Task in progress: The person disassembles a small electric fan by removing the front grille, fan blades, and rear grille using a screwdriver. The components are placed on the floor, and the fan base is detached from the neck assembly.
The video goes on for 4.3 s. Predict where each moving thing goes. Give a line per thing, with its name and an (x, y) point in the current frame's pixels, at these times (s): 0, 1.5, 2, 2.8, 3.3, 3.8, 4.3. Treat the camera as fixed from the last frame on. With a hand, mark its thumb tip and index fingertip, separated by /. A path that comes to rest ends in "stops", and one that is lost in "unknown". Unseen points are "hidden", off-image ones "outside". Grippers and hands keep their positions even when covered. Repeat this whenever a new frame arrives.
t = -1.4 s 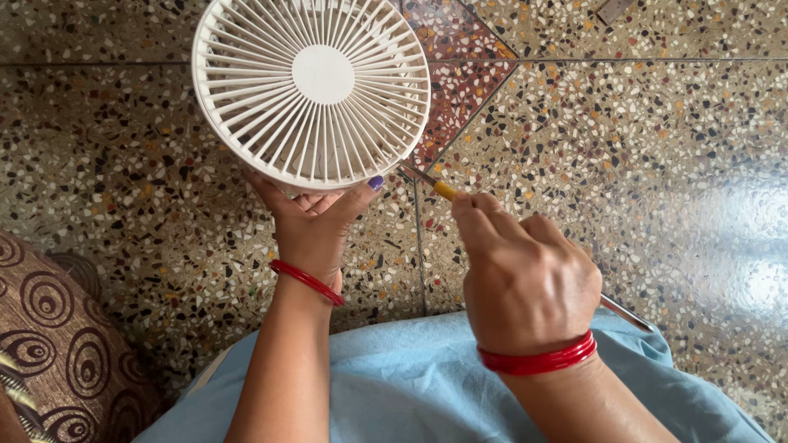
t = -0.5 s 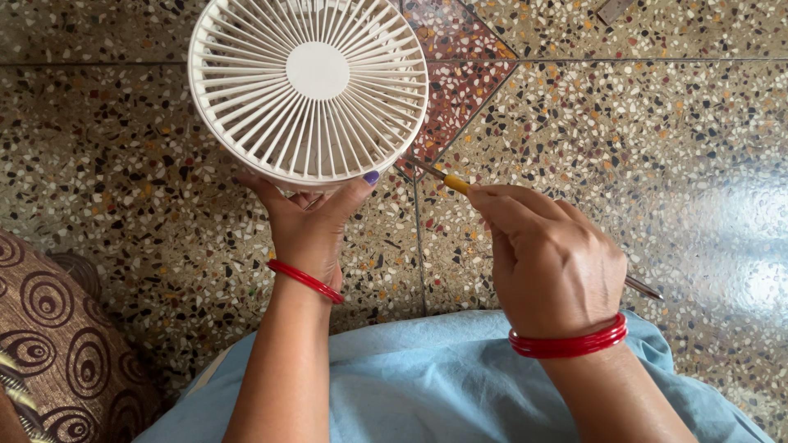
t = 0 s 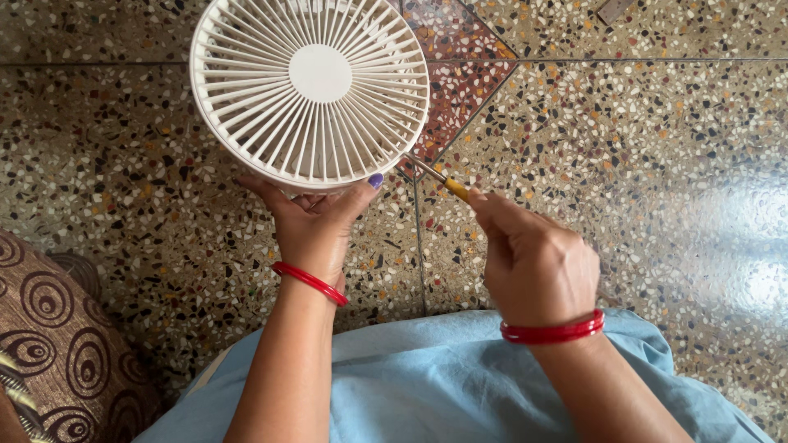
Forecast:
round white front grille: (318, 75) (313, 72) (324, 58) (332, 53) (332, 47) (340, 124) (340, 128)
yellow-handled screwdriver: (461, 192) (446, 197) (466, 170) (458, 164) (465, 156) (473, 175) (477, 173)
white fan body with rear grille: (311, 97) (308, 94) (323, 84) (328, 80) (327, 74) (335, 136) (335, 139)
left hand: (369, 183)/(238, 173) (190, 117)/(232, 127) (259, 141)/(283, 142) (272, 135)/(304, 136) (278, 134)/(304, 133) (232, 220)/(272, 205) (223, 161)/(244, 144)
right hand: (486, 217)/(476, 200) (475, 220)/(459, 197) (497, 194)/(485, 171) (487, 193)/(471, 167) (495, 188)/(479, 159) (510, 212)/(490, 178) (512, 207)/(498, 179)

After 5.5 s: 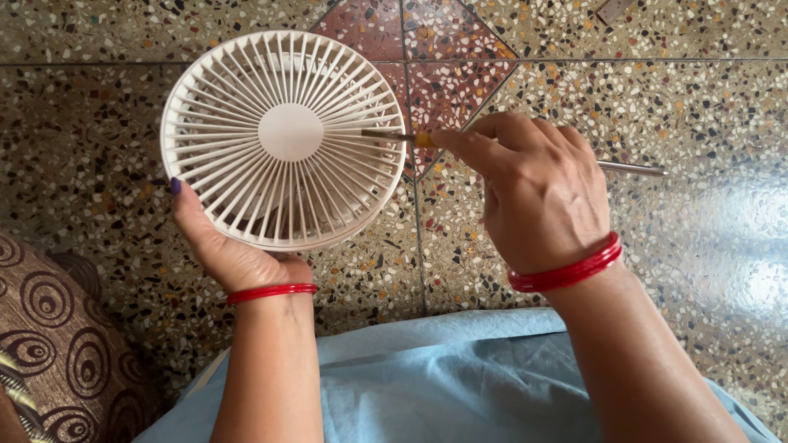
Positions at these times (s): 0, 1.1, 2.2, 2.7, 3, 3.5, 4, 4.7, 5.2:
round white front grille: (289, 133) (251, 133) (233, 117) (225, 112) (226, 112) (228, 116) (239, 148) (254, 150) (269, 146)
yellow-handled screwdriver: (428, 140) (413, 200) (398, 196) (398, 181) (392, 178) (393, 177) (413, 188) (428, 174) (443, 162)
white fan body with rear grille: (286, 145) (249, 147) (233, 135) (226, 131) (227, 132) (227, 131) (240, 161) (255, 162) (269, 159)
left hand: (173, 189)/(217, 149) (141, 233)/(175, 177) (154, 228)/(193, 209) (164, 224)/(195, 200) (190, 218)/(215, 182) (205, 220)/(229, 204) (154, 235)/(193, 207) (138, 159)/(168, 166) (131, 143)/(178, 126)
right hand: (493, 152)/(442, 139) (443, 202)/(419, 195) (414, 212)/(402, 199) (418, 195)/(410, 181) (421, 191)/(400, 174) (427, 184)/(405, 179) (444, 194)/(427, 185) (451, 173)/(449, 181) (469, 161)/(461, 166)

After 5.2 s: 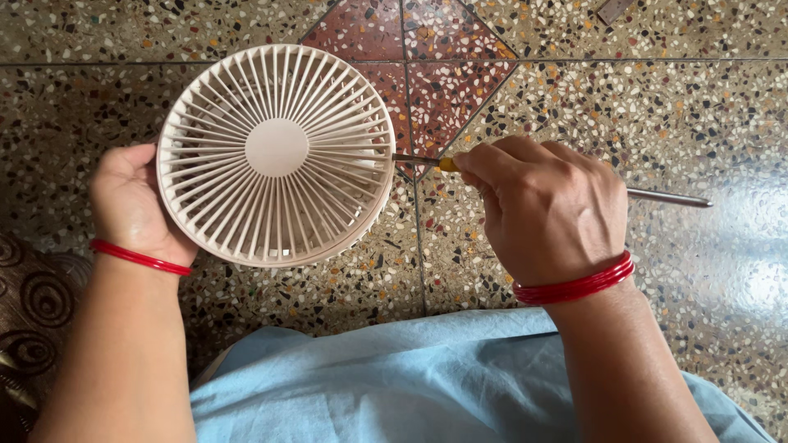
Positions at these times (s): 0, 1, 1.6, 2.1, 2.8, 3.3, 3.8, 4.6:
round white front grille: (277, 149) (266, 144) (306, 155) (320, 160) (434, 50) (497, 98) stops
yellow-handled screwdriver: (449, 164) (445, 175) (450, 153) (455, 134) (558, 112) (545, 155) (567, 145) (564, 156)
white fan body with rear grille: (277, 161) (274, 159) (305, 161) (319, 163) (325, 176) (329, 172) (329, 172) (405, 210)
white three-blade fan propeller: hidden hidden hidden hidden (331, 175) (334, 173) (334, 173) (404, 208)
left hand: (144, 145)/(189, 129) (143, 142)/(195, 124) (186, 148)/(232, 136) (193, 154)/(245, 136) (152, 139)/(238, 127) (153, 141)/(244, 127) (169, 136)/(245, 130) (278, 173)/(316, 170)
right hand: (476, 163)/(467, 168) (459, 184)/(450, 176) (425, 177)/(434, 152) (436, 159)/(432, 130) (523, 121)/(516, 117) (527, 158)/(526, 164) (496, 168)/(557, 148) (506, 207)/(513, 167)

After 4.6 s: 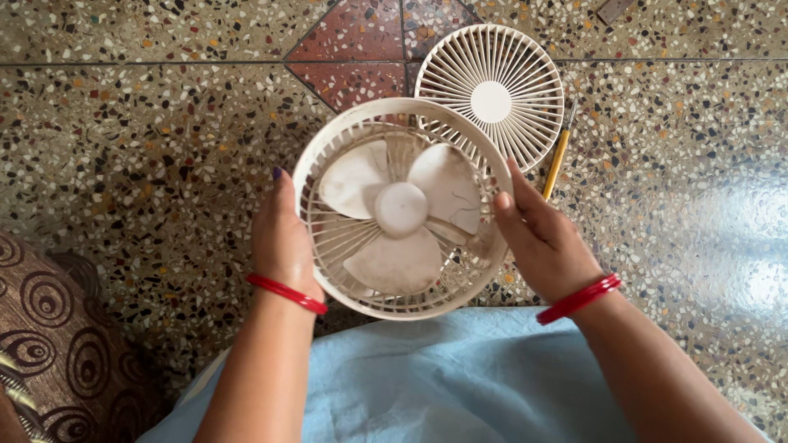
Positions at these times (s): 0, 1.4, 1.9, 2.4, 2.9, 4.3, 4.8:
white fan body with rear grille: (401, 209) (428, 204) (430, 206) (429, 220) (436, 215) stops
white three-blade fan propeller: (400, 208) (427, 205) (430, 207) (430, 220) (436, 214) stops
left hand: (274, 173)/(312, 170) (313, 161)/(336, 159) (317, 166)/(331, 160) (331, 218)/(314, 186) (343, 220)/(330, 183) (336, 210)/(335, 188) (338, 207)/(333, 184)
right hand: (502, 206)/(508, 166) (438, 212)/(486, 143) (461, 193)/(470, 151) (470, 215)/(481, 167) (471, 211)/(483, 161) (460, 228)/(486, 167) (453, 231)/(470, 163)

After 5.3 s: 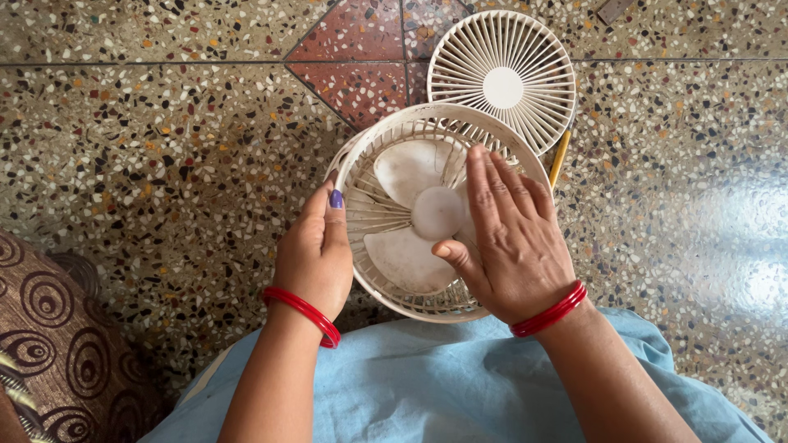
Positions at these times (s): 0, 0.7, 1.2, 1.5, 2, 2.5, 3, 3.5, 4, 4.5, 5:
white fan body with rear grille: (438, 213) (440, 215) (441, 218) (441, 219) (443, 220) (442, 222) (440, 229) (434, 234) (445, 236) stops
white three-blade fan propeller: (438, 213) (440, 215) (440, 217) (441, 219) (437, 219) (436, 219) (435, 217) (475, 214) (515, 194) (440, 219) (424, 212)
left hand: (338, 201)/(335, 182) (339, 203)/(337, 182) (341, 207)/(342, 200) (342, 205)/(344, 202) (337, 212)/(339, 197) (343, 217)/(338, 198) (335, 222)/(325, 186) (346, 207)/(338, 163) (430, 230)/(362, 163) (406, 223)/(400, 187) (391, 217)/(379, 179)
right hand: (438, 245)/(481, 149) (554, 214)/(528, 158) (517, 206)/(500, 170) (488, 209)/(492, 163) (416, 264)/(411, 206) (407, 242)/(435, 178) (424, 254)/(408, 212) (472, 251)/(475, 182) (557, 214)/(544, 176) (480, 239)/(487, 181) (507, 217)/(517, 183)

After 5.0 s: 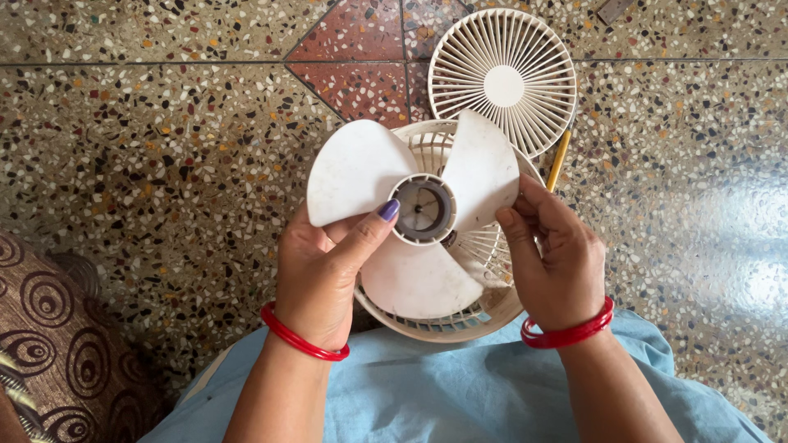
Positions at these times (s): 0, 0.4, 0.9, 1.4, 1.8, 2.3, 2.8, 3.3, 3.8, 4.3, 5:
white three-blade fan propeller: (421, 209) (425, 203) (449, 204) (493, 172) (495, 156) (489, 164) (479, 165) (481, 165) (491, 156) (468, 156) (399, 187)
left hand: (387, 214)/(376, 176) (389, 213)/(376, 176) (361, 197)/(379, 180) (382, 211)/(398, 178) (398, 221)/(394, 187) (393, 223)/(394, 193) (388, 219)/(388, 194) (388, 214)/(389, 189) (390, 204)/(387, 181) (435, 228)/(403, 164) (399, 205)/(380, 165)
right hand: (504, 214)/(513, 180) (519, 211)/(524, 161) (509, 224)/(515, 210) (555, 203)/(543, 200) (561, 197)/(541, 206) (555, 195)/(549, 223) (544, 202)/(541, 227) (546, 201)/(539, 221) (558, 198)/(548, 226) (522, 222)/(508, 229) (491, 234)/(485, 206)

